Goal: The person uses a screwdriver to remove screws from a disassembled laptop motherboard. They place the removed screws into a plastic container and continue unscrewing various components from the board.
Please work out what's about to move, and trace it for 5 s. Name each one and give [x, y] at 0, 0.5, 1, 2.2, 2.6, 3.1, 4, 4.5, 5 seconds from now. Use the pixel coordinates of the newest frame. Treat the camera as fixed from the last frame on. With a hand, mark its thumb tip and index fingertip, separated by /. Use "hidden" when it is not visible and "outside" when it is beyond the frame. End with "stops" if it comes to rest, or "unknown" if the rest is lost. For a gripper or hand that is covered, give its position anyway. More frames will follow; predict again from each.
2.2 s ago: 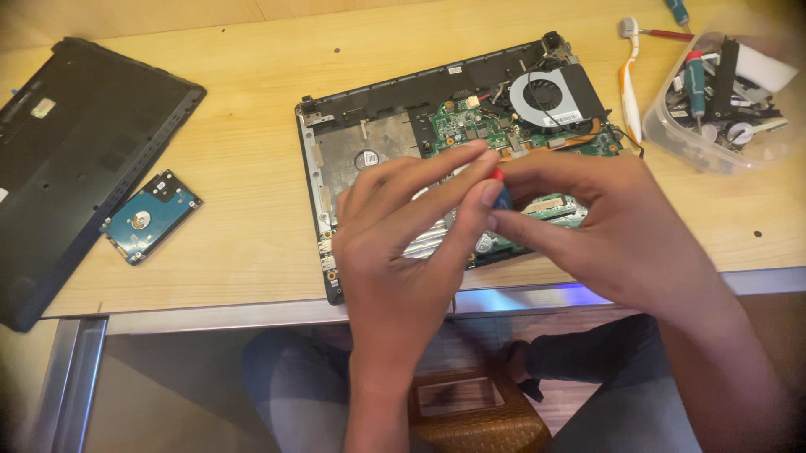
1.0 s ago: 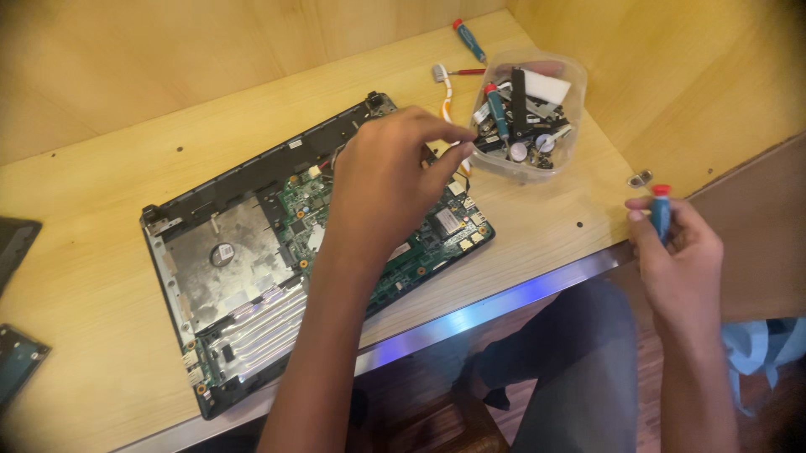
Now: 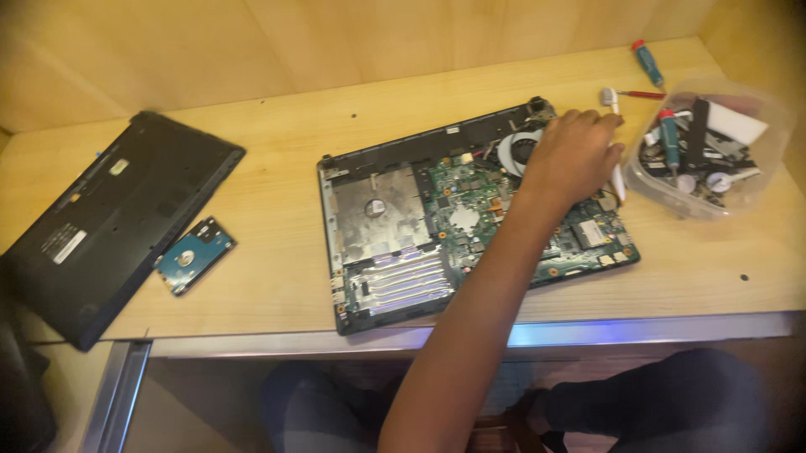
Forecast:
blue screwdriver with red cap: hidden hidden [727, 216] [774, 192] [739, 190] [778, 164] [709, 181] [746, 129] [700, 192]
clear plastic container of parts: [705, 151] [705, 151] [679, 160] [719, 196] stops
long black speaker bar with white label: [696, 132] [696, 132] [696, 132] [696, 132] [700, 160] [717, 156] [731, 132] [738, 131] [745, 130]
round coin cell battery: [718, 182] [718, 182] [718, 182] [718, 182] [718, 182] [718, 182] [718, 182] [718, 182] [727, 165]
left hand: [621, 148]/[619, 125] [615, 146]/[619, 130] [598, 164]/[601, 148] [604, 149]/[605, 153] stops

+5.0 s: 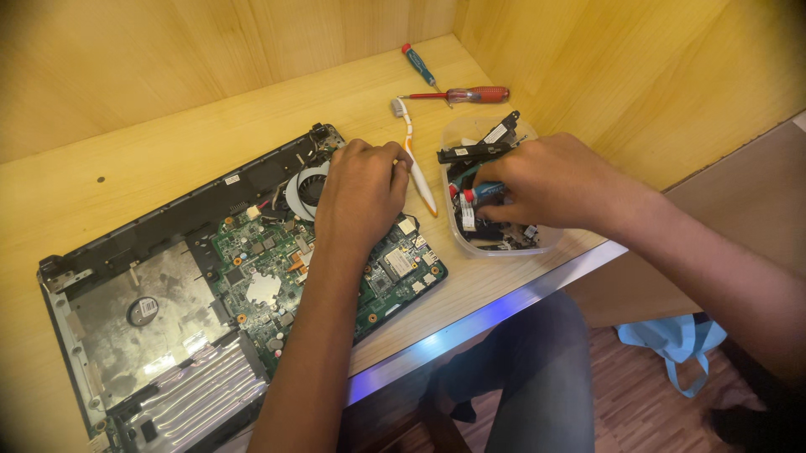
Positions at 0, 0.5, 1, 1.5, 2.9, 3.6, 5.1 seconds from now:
blue screwdriver with red cap: [486, 193] [521, 117] [510, 179] [487, 207] [558, 40] [502, 141] [497, 201]
small board with white ribbon cable: hidden hidden hidden hidden [505, 79] [470, 90] [470, 90]
round coin cell battery: [497, 183] [493, 159] hidden hidden [502, 168] stops
right hand: [490, 219]/[494, 193] [492, 150]/[511, 120] [513, 200]/[508, 181] [490, 227]/[467, 196] [514, 71]/[537, 58] [490, 189]/[482, 144] [510, 212]/[497, 201]

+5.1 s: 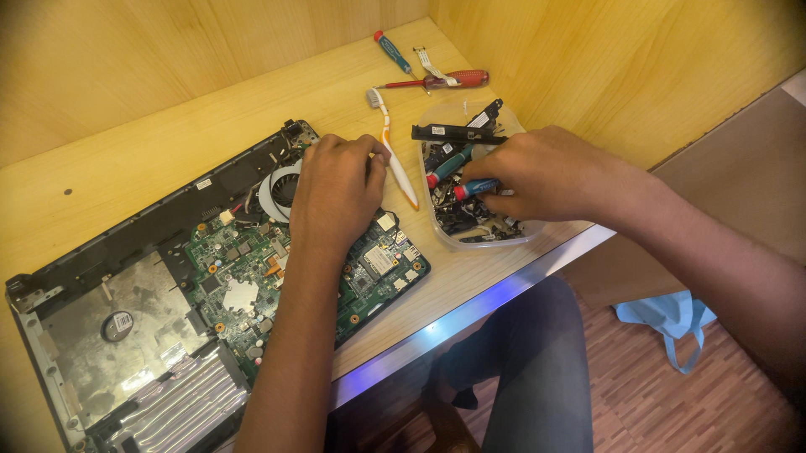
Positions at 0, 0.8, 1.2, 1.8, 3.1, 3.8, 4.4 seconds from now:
blue screwdriver with red cap: [477, 189] [473, 199] [474, 198] [476, 195] [479, 182] [516, 261] [505, 245]
tiny screw: hidden hidden hidden hidden hidden [459, 258] [444, 277]
left hand: [377, 160]/[384, 161] [376, 160]/[383, 159] [376, 160]/[384, 160] [377, 160]/[385, 160] [375, 153]/[385, 150] [429, 289]/[436, 262] [421, 292]/[413, 285]
right hand: [490, 200]/[477, 189] [483, 211]/[477, 202] [488, 210]/[477, 198] [491, 204]/[476, 196] [482, 197]/[479, 187] [471, 278]/[472, 276] [463, 262]/[462, 270]

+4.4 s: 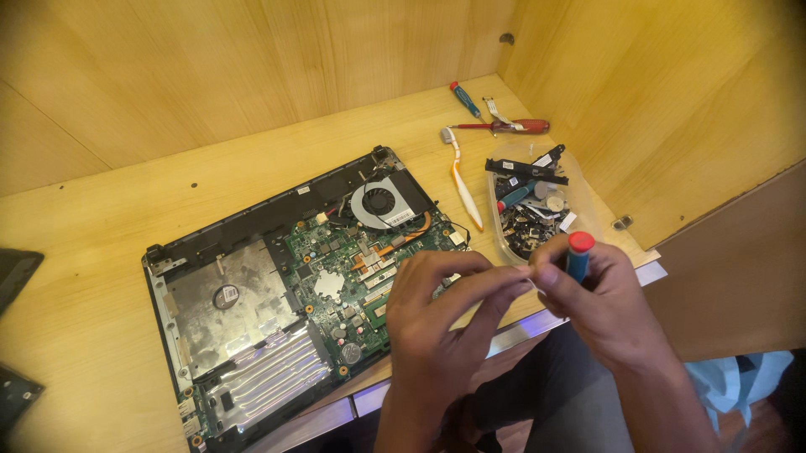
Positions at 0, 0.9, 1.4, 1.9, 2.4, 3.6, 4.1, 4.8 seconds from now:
blue screwdriver with red cap: [578, 258] [684, 281] [651, 278] [697, 374] [665, 377] [605, 348] [585, 349] [591, 312]
tiny screw: [530, 274] [516, 331] [451, 367] [504, 386] [494, 392] [471, 352] [462, 346] [466, 349]
left hand: [520, 277]/[518, 267] [505, 333]/[504, 330] [451, 360]/[441, 363] [506, 382]/[486, 378] [510, 392]/[486, 384] [481, 351]/[463, 358] [464, 343]/[452, 350] [467, 352]/[458, 353]
right hand: [540, 268]/[535, 278] [734, 271]/[648, 277] [685, 260]/[626, 275] [770, 381]/[682, 358] [710, 397]/[626, 364] [599, 360]/[566, 339] [570, 364]/[558, 326] [584, 327]/[601, 288]

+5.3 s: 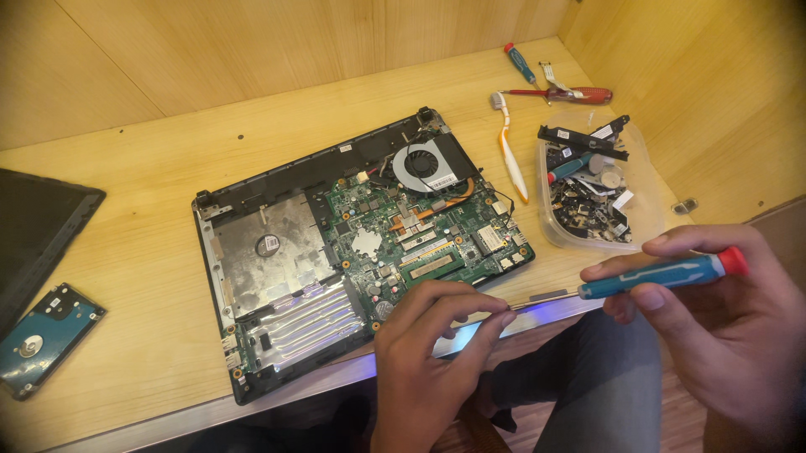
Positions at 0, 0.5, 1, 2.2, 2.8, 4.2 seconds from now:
blue screwdriver with red cap: [649, 278] [640, 275] [542, 272] [414, 280] [406, 282] hidden
tiny screw: [511, 308] [503, 309] [453, 331] [363, 333] [361, 333] hidden
left hand: [508, 313]/[501, 311] [511, 323]/[493, 294] [332, 310]/[338, 289] [348, 321]/[337, 293] [348, 321]/[336, 292] [384, 288]/[398, 245]
right hand: [643, 290]/[660, 258] [638, 286]/[648, 253] [531, 278]/[543, 254] [401, 294]/[410, 266] [393, 299]/[402, 270] [400, 298]/[405, 293]

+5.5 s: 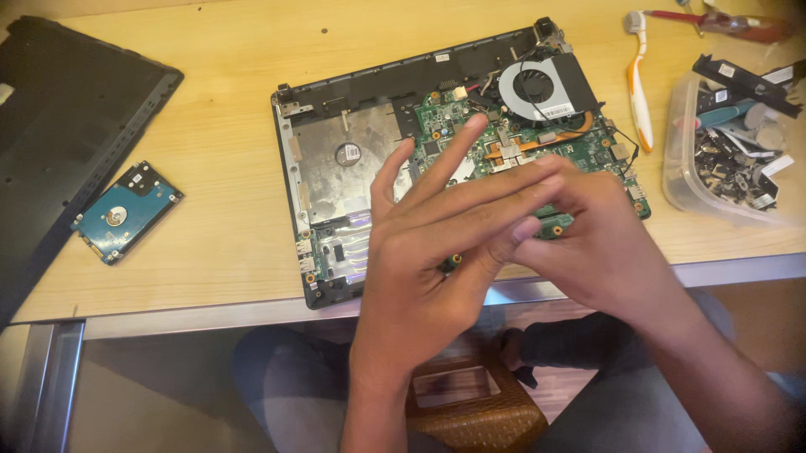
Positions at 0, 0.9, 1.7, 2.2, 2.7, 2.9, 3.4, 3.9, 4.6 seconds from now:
blue screwdriver with red cap: hidden hidden hidden [505, 217] [524, 201] [558, 203] [597, 243] [720, 314] [604, 348]
clear plastic container of parts: [737, 148] [737, 148] [737, 148] [737, 148] [737, 148] [737, 148] [737, 148] [737, 148] [707, 150]
tiny screw: hidden hidden hidden [455, 266] [452, 263] [467, 261] [507, 286] hidden hidden
left hand: [527, 224]/[554, 184] [512, 215]/[539, 177] [562, 204]/[591, 157] [427, 225]/[432, 182] [427, 245]/[433, 209] [471, 269]/[459, 223] [506, 292]/[509, 278] [745, 244]/[750, 205] [708, 178]/[720, 150]
right hand: [494, 232]/[502, 225] [493, 222]/[530, 225] [531, 218]/[548, 238] [490, 226]/[476, 213] [512, 202]/[497, 190] [552, 197]/[537, 191] [608, 234]/[578, 232] [743, 311]/[717, 300] [615, 341]/[599, 336]

